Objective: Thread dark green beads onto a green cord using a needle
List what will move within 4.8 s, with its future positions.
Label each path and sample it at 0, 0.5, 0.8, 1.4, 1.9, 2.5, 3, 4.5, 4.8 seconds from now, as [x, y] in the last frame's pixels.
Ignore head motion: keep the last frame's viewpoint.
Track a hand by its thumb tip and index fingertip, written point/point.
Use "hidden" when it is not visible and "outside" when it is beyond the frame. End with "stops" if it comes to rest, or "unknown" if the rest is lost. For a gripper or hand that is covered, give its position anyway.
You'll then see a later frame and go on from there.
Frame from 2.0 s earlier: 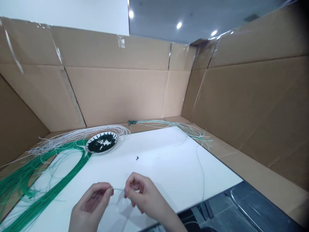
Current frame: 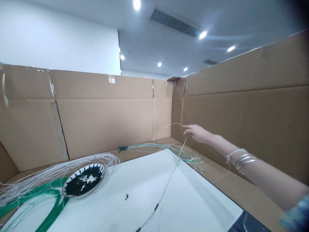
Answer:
green and white cord with black sleeves: [164, 192] [165, 191] [166, 190] [148, 199] [141, 201] [142, 200] [143, 200] [142, 204] [142, 204]
right hand: [184, 136]/[182, 133] [148, 185]/[142, 187] outside outside outside outside outside outside outside

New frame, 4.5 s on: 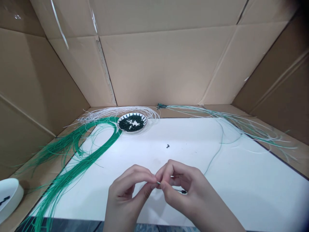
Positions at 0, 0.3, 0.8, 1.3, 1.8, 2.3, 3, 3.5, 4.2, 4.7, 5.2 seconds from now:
green and white cord with black sleeves: [211, 160] [211, 161] [212, 162] [214, 162] [224, 163] [244, 171] [283, 177] [285, 182] [255, 172] [240, 174] [244, 175]
small dark green bead: [157, 182] [157, 183] [157, 184] [156, 182] [166, 187] hidden hidden hidden hidden hidden hidden
small dark green bead: [167, 148] [167, 148] [167, 148] [167, 148] [167, 148] [167, 148] [167, 148] [170, 154] [180, 176] [170, 188] [168, 183]
left hand: [155, 181]/[159, 185] [156, 185]/[160, 186] [156, 184]/[159, 186] [155, 183]/[158, 184] [161, 188]/[167, 182] [172, 178]/[172, 189] [168, 149]/[168, 148] [174, 147]/[171, 142] [179, 174]/[178, 176] [170, 185]/[173, 186] [160, 182]/[170, 186]
right hand: [160, 187]/[166, 190] [159, 187]/[166, 191] [160, 187]/[167, 190] [160, 185]/[166, 189] [165, 184]/[170, 193] [178, 183]/[182, 193] [209, 162]/[200, 168] [202, 167]/[195, 172] [185, 178]/[194, 187] [181, 196]/[192, 206] [183, 193]/[191, 198]

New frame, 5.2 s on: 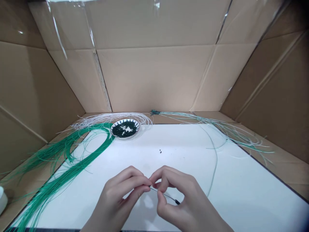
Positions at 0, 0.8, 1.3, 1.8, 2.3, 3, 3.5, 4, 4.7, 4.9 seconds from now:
green and white cord with black sleeves: [213, 177] [229, 175] [241, 174] [239, 176] [234, 175] [226, 174] [217, 171] [214, 169] [211, 168] [211, 168]
small dark green bead: [150, 187] [159, 182] [170, 184] [175, 184] hidden hidden [161, 190] [159, 186] [159, 184] [157, 182]
left hand: [144, 187]/[152, 190] [155, 179]/[162, 187] [164, 181]/[173, 190] [169, 181]/[176, 189] [165, 180]/[174, 186] [161, 188]/[167, 197] [162, 187]/[165, 198] [159, 187]/[162, 192] [160, 184]/[161, 190] [159, 183]/[160, 186]
right hand: [163, 196]/[167, 200] [172, 191]/[176, 192] [181, 189]/[189, 194] [183, 192]/[194, 196] [183, 197]/[188, 196] [177, 201]/[177, 202] [171, 198]/[171, 201] [166, 194]/[165, 197] [162, 186]/[162, 193] [162, 188]/[160, 193]

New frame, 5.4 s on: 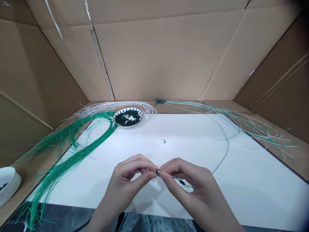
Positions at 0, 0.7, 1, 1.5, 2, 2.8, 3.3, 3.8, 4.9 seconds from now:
green and white cord with black sleeves: [221, 162] [234, 167] [251, 176] [259, 182] [257, 187] [234, 170] [216, 169] [202, 167] [193, 169]
small dark green bead: [157, 172] [161, 177] [173, 181] [180, 179] hidden hidden [142, 167] hidden [132, 175]
left hand: [157, 171]/[160, 173] [157, 175]/[160, 180] [168, 179]/[170, 185] [179, 176]/[178, 185] [170, 172]/[172, 181] [155, 165]/[156, 172] [142, 160]/[144, 156] [138, 162]/[134, 155] [132, 170]/[122, 164]
right hand: [161, 173]/[158, 183] [165, 176]/[162, 188] [178, 182]/[175, 192] [185, 180]/[182, 191] [173, 174]/[173, 180] [164, 170]/[162, 166] [152, 167]/[150, 178] [145, 169]/[143, 177] [139, 179]/[140, 191]

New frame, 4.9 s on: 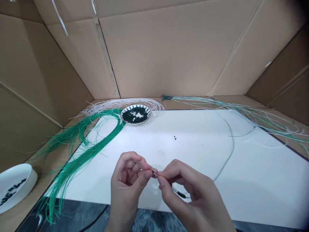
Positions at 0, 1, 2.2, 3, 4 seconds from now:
green and white cord with black sleeves: [224, 166] [228, 167] [226, 167] [225, 167] [233, 167]
small dark green bead: [153, 172] [157, 172] hidden hidden [163, 173]
left hand: [154, 167]/[140, 161] [155, 172]/[157, 170] [154, 171]/[157, 179] [154, 168]/[157, 179] [156, 166]/[161, 175]
right hand: [159, 177]/[162, 189] [158, 171]/[159, 181] [157, 174]/[159, 179] [157, 176]/[160, 180] [163, 171]/[165, 174]

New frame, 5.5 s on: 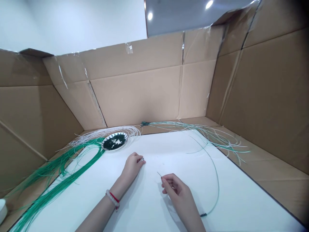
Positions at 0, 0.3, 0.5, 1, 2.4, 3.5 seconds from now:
green and white cord with black sleeves: [218, 193] [219, 193] [218, 194] [206, 190] [131, 175] [132, 171]
small dark green bead: [143, 159] [144, 159] [144, 159] [144, 159] [103, 194] [103, 195]
right hand: [161, 178]/[162, 184] [161, 180]/[162, 186] [160, 181]/[162, 187] [156, 179]/[157, 185] [105, 195]/[104, 201] unknown

